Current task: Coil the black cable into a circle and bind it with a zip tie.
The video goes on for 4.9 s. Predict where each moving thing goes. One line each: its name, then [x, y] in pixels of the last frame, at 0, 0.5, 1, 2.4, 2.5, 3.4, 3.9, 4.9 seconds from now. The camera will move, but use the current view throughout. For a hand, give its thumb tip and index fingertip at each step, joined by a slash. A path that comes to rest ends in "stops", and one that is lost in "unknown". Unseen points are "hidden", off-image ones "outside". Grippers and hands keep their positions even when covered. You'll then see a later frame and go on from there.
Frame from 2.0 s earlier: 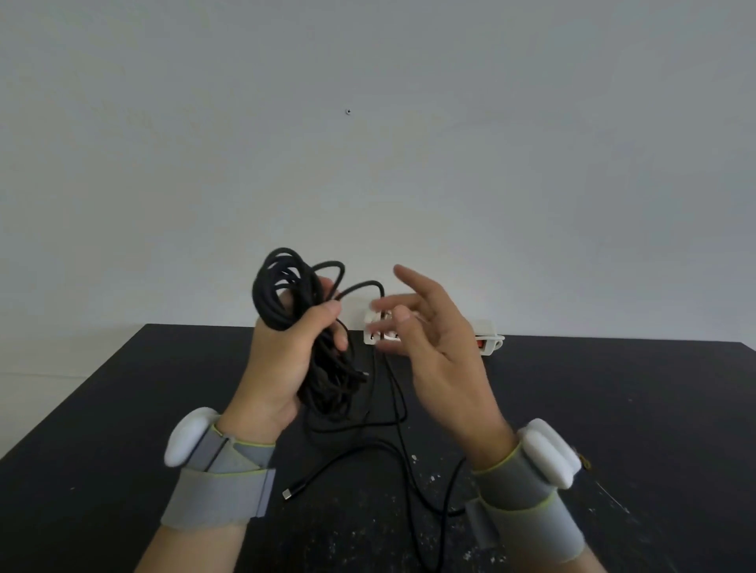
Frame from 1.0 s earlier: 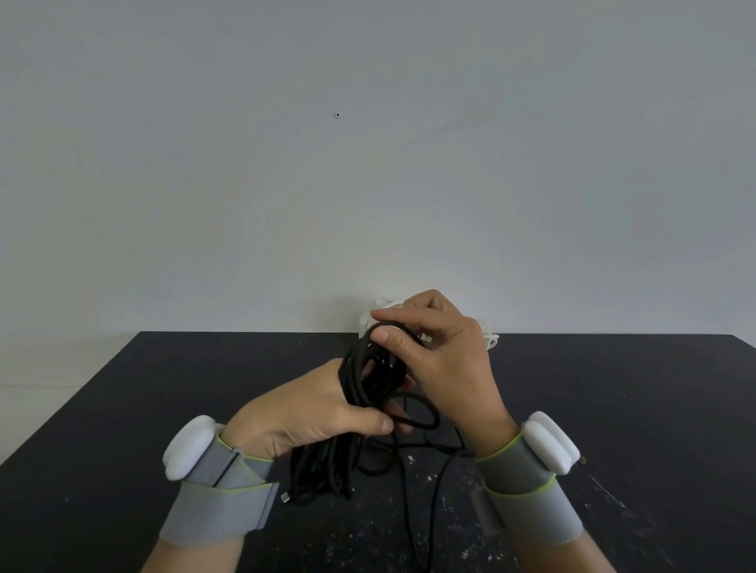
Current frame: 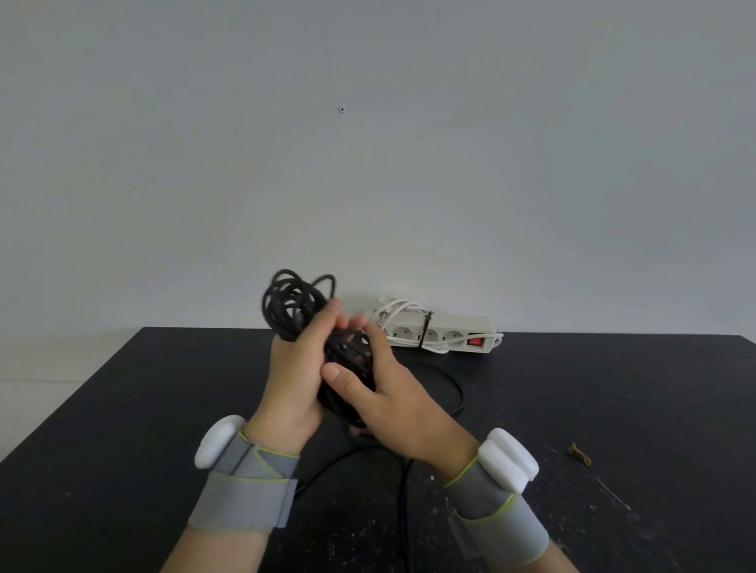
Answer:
black cable: [327, 348] [268, 343] [221, 337] [352, 368] [358, 372] [221, 327] [270, 333] [362, 377]
left hand: [342, 301]/[348, 322] [260, 282]/[269, 296] [223, 277]/[226, 301] [372, 346]/[382, 336] [378, 351]/[392, 346] [227, 296]/[217, 293] [290, 287]/[285, 302] [391, 383]/[387, 373]
right hand: [320, 366]/[349, 309] [348, 357]/[342, 367] [445, 345]/[448, 371] [392, 333]/[377, 321] [390, 333]/[378, 318] [416, 392]/[422, 394] [414, 388]/[393, 393] [391, 315]/[387, 320]

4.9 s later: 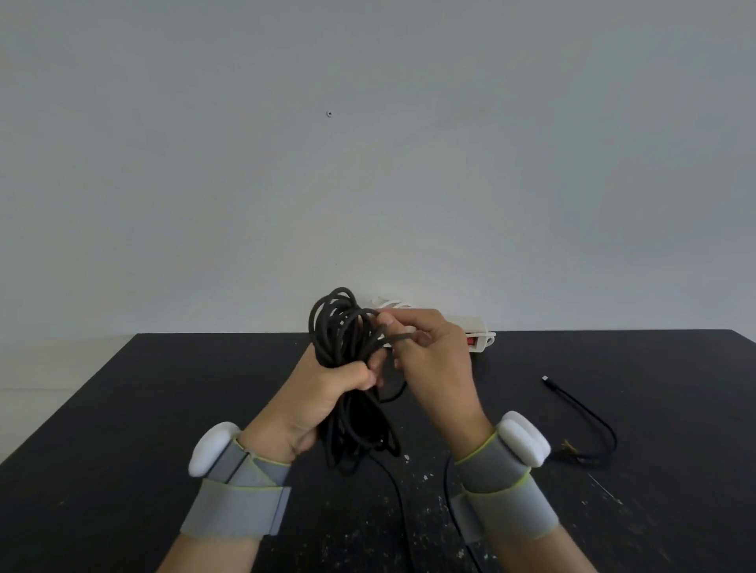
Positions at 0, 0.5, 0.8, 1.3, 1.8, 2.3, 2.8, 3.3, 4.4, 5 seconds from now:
black cable: [351, 378] [357, 375] [350, 372] [263, 330] [177, 325] [365, 398] [360, 371] [358, 369] [263, 339] [357, 404]
left hand: [379, 383]/[376, 373] [386, 347]/[393, 337] [374, 339]/[386, 336] [261, 278]/[265, 301] [195, 272]/[141, 283] [387, 360]/[414, 353] [380, 355]/[406, 343] [374, 345]/[385, 346] [283, 293]/[263, 293] [392, 401]/[421, 368]
right hand: [380, 316]/[375, 321] [385, 343]/[369, 330] [368, 340]/[379, 334] [362, 355]/[368, 376] [386, 384]/[379, 394] [393, 312]/[392, 314] [421, 310]/[393, 288] [375, 337]/[375, 318] [379, 376]/[392, 394] [359, 292]/[383, 286]

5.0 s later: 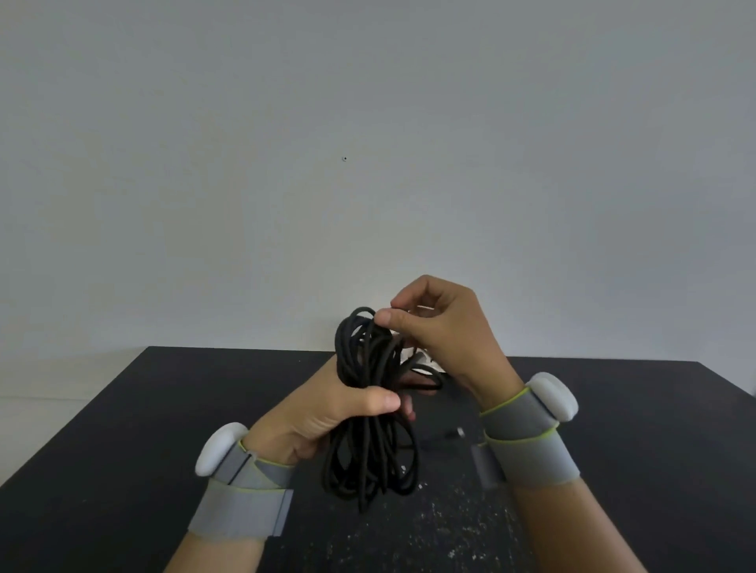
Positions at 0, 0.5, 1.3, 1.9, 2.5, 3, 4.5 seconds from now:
black cable: [371, 408] [354, 377] [353, 414] [365, 424] [333, 393] [345, 407] [399, 441]
left hand: [402, 405]/[424, 379] [357, 354]/[375, 340] [372, 390]/[369, 389] [388, 423]/[407, 398] [336, 377]/[325, 372] [349, 387]/[343, 386] [421, 412]/[406, 401]
right hand: [374, 315]/[394, 310] [371, 366]/[359, 364] [386, 412]/[409, 434] [376, 341]/[383, 353] [354, 480]/[349, 488] [387, 419]/[395, 436] [379, 496]/[373, 475]

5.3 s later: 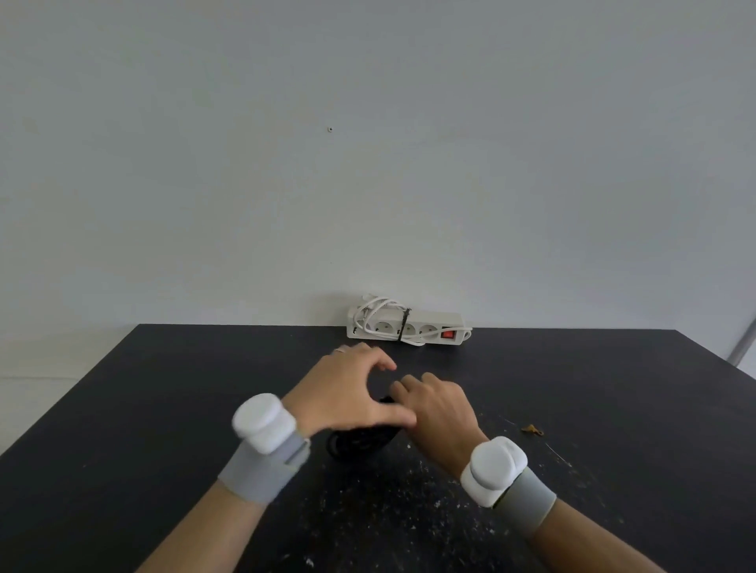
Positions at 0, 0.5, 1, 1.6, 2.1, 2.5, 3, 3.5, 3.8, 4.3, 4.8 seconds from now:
black cable: [380, 425] [388, 420] [397, 419] [403, 441] stops
thin yellow-brown tie band: [532, 430] [532, 430] [532, 430] [532, 430] hidden hidden hidden [394, 403] [396, 401] [394, 407] [394, 399]
left hand: [417, 421]/[400, 372] [381, 425]/[380, 409] [382, 424]/[390, 410] [400, 447]/[399, 417] [422, 453]/[415, 391] [427, 448]/[414, 390] [404, 416]/[410, 418] [387, 409]/[389, 406] [384, 404]/[386, 405] stops
right hand: [396, 404]/[393, 389] [392, 409]/[388, 393] [397, 410]/[400, 405] [402, 442]/[398, 422] [464, 393]/[476, 357] [514, 429]/[511, 434] [399, 402]/[394, 396] [393, 406]/[395, 397] [403, 395]/[393, 399] [389, 412]/[388, 414] [387, 403]/[392, 414]

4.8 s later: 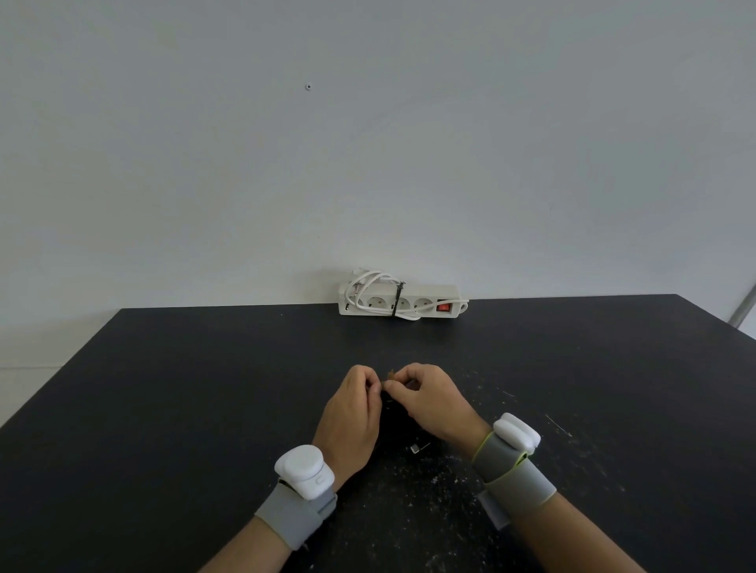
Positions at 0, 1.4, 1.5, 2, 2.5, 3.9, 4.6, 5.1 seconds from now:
black cable: [397, 418] [403, 421] [404, 421] [406, 419] [403, 411] [403, 419] [395, 407] [392, 374]
thin yellow-brown tie band: [387, 377] [392, 383] [391, 383] hidden hidden [403, 420] [388, 415] [367, 390]
left hand: [376, 380]/[378, 387] [383, 391]/[385, 395] [383, 389]/[386, 392] [397, 388]/[403, 381] [424, 423]/[407, 389] [406, 440]/[404, 400] [397, 430]/[385, 402] [385, 402]/[361, 387]
right hand: [380, 380]/[386, 391] [396, 353]/[402, 347] [394, 351]/[407, 346] [453, 438]/[430, 344] [401, 435]/[410, 353] [401, 435]/[403, 395] [392, 430]/[386, 390] [395, 405]/[388, 380]

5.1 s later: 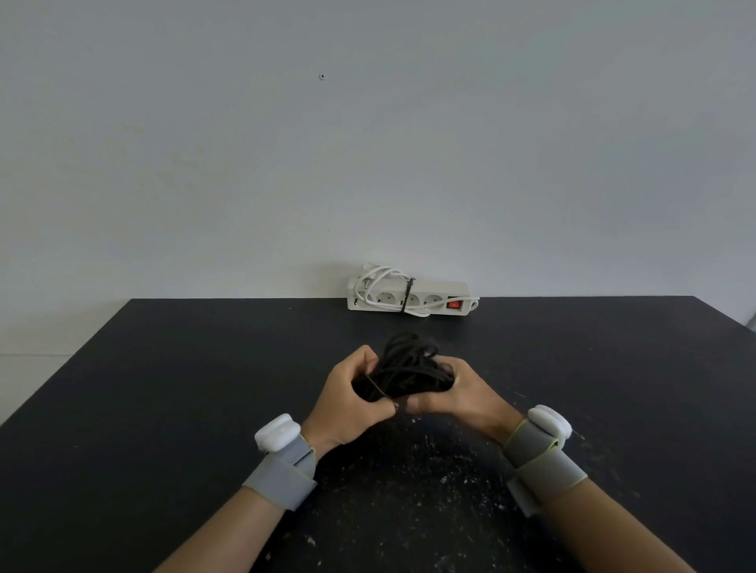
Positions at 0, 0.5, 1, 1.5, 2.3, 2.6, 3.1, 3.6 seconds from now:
black cable: [403, 371] [406, 398] [393, 395] [384, 402] [346, 375] [326, 349] [306, 309] [304, 301]
left hand: [395, 399]/[370, 383] [391, 421]/[387, 390] [383, 389]/[383, 374] [354, 367]/[370, 378] [329, 390]/[343, 344] [315, 356]/[320, 310] [316, 326]/[300, 283] [309, 320]/[295, 278]
right hand: [405, 403]/[398, 377] [412, 361]/[401, 371] [426, 374]/[410, 365] [412, 373]/[397, 367] [361, 397]/[344, 349] [334, 361]/[323, 313] [321, 323]/[311, 284] [318, 317]/[308, 280]

